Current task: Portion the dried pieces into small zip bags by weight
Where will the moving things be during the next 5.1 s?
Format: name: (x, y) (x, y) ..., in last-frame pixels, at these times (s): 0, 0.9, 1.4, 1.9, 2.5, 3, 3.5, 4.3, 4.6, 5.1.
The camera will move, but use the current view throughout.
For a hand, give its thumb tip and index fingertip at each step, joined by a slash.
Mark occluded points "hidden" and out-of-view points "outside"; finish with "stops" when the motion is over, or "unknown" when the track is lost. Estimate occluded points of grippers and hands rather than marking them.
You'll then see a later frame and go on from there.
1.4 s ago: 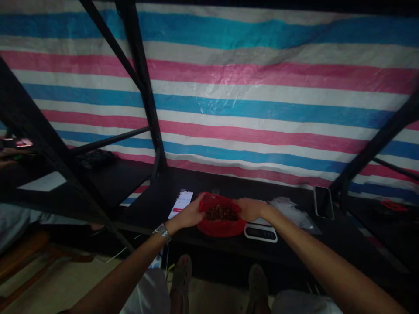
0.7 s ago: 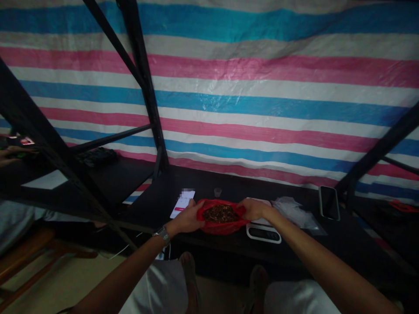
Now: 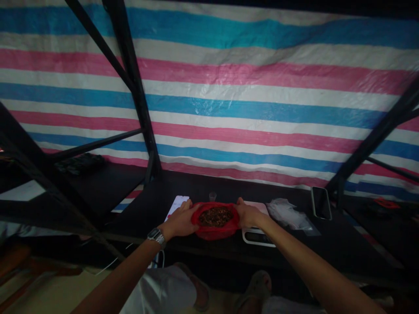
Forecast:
red plastic bag of dried pieces: (216, 220) (218, 218) (218, 219) (220, 213) (216, 208) (213, 208) (215, 204) (221, 204) stops
small clear plastic cup: (213, 196) (213, 196) (218, 193) stops
left hand: (197, 225)/(204, 207) (206, 238)/(209, 207) (214, 239)/(210, 208) (213, 228)/(210, 200) (242, 220)/(247, 208) (239, 214)/(242, 204) (236, 214)/(242, 202) (213, 205)/(217, 196) (220, 211)/(227, 201) (215, 202)/(217, 195)
right hand: (236, 228)/(229, 216) (218, 195)/(216, 187) (217, 195)/(216, 190) (222, 193)/(219, 185) (269, 237)/(263, 237) (266, 235)/(260, 229) (266, 230)/(261, 229) (270, 226)/(265, 226) (288, 214)/(286, 210) (287, 204)/(282, 199)

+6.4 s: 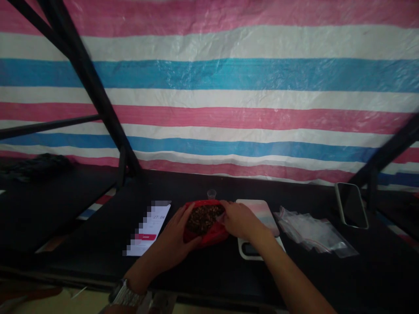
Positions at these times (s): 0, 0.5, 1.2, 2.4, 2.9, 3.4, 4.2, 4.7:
small clear plastic cup: (211, 194) hidden hidden hidden (212, 192) (212, 190) (211, 203) (211, 213)
small clear zip bag: (221, 219) (210, 210) (205, 217) (201, 210) (189, 211) (188, 211) (183, 224) (189, 219)
left hand: (197, 235)/(194, 204) (211, 221)/(209, 204) (206, 211)/(208, 200) (205, 203)/(210, 196) (190, 207)/(194, 197) (199, 207)/(195, 192) (181, 199)/(191, 202) (193, 217)/(189, 212)
right hand: (227, 215)/(219, 206) (219, 212)/(211, 195) (216, 200)/(209, 195) (219, 203)/(211, 195) (214, 196)/(212, 188) (216, 194)/(210, 185) unknown

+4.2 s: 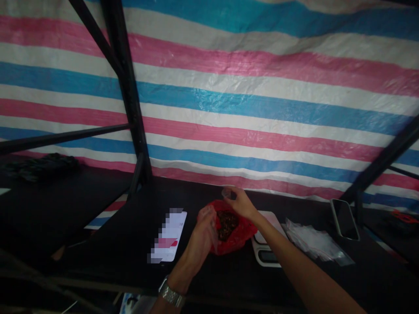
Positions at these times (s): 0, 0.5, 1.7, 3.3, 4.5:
small clear plastic cup: (227, 211) (228, 221) (225, 219) (234, 225) (227, 209)
small clear zip bag: (212, 229) (210, 225) (199, 217) (231, 235) (221, 219)
left hand: (213, 205)/(215, 209) (214, 224)/(210, 219) (208, 211)/(203, 208) (245, 225)/(234, 217) (230, 216)/(225, 213)

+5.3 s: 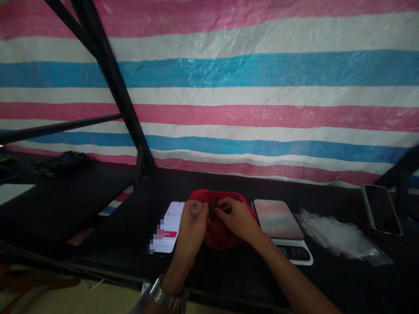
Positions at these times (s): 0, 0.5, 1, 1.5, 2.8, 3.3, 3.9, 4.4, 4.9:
small clear plastic cup: (217, 210) (223, 202) (221, 199) (222, 208) (222, 203) (220, 202) (231, 193) (223, 216) (230, 199)
small clear zip bag: (195, 211) (215, 213) (214, 210) (206, 212) (215, 214) (216, 212) (204, 201) (207, 210) (214, 211)
left hand: (206, 202)/(202, 206) (217, 210)/(218, 205) (219, 207)/(217, 201) (214, 206)/(210, 204) (223, 211)/(219, 202) (226, 212)/(217, 198) (216, 199)/(207, 189) (211, 199)/(204, 193) (218, 210)/(216, 199)
right hand: (216, 210)/(215, 206) (226, 198)/(226, 193) (223, 204)/(222, 190) (222, 210)/(219, 205) (223, 207)/(221, 195) (225, 210)/(219, 196) (231, 203)/(228, 192) (222, 220)/(219, 215) (235, 194)/(236, 188)

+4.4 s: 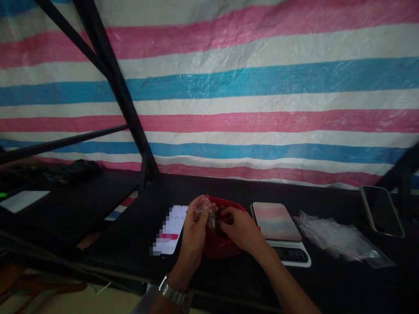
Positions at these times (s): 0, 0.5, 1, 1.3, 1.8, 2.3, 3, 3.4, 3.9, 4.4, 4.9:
small clear plastic cup: (223, 218) (228, 202) (228, 197) (227, 216) hidden hidden (226, 216) stops
small clear zip bag: (206, 212) (213, 213) (213, 209) (213, 217) (221, 215) (218, 222) (274, 216) stops
left hand: (209, 202)/(203, 196) (217, 212)/(215, 202) (220, 207)/(217, 201) (214, 207)/(211, 202) (215, 212)/(212, 212) (211, 214)/(215, 212) (204, 216)/(209, 214) (199, 214)/(206, 213) (197, 219)/(203, 219) (196, 228)/(205, 231) (186, 223)/(194, 223)
right hand: (221, 222)/(218, 217) (232, 197)/(233, 191) (229, 204)/(227, 191) (227, 207)/(220, 202) (229, 205)/(229, 207) (225, 214)/(224, 217) (282, 201)/(284, 203) (301, 196)/(296, 194) (297, 198)/(291, 199) (284, 205)/(279, 201) (282, 201)/(277, 202)

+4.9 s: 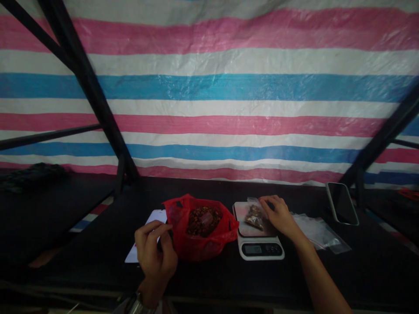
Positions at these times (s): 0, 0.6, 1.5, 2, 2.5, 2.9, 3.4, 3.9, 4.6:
small clear zip bag: (254, 215) (253, 216) (240, 215) (210, 227) (211, 229) (212, 223) (249, 206) (254, 215) (254, 215)
left hand: (163, 228)/(171, 226) (155, 224)/(160, 224) (213, 228)/(209, 213) (208, 228)/(211, 223) (211, 230)/(212, 227) (214, 229)/(208, 221) (200, 226)/(203, 220) (208, 251)/(216, 244) (211, 266)/(221, 254)
right hand: (261, 200)/(257, 201) (261, 200)/(257, 201) (241, 196)/(241, 200) (211, 212)/(208, 216) (211, 219)/(204, 217) (214, 213)/(212, 212) (250, 194)/(250, 200) (283, 197)/(279, 196) (261, 199)/(258, 201)

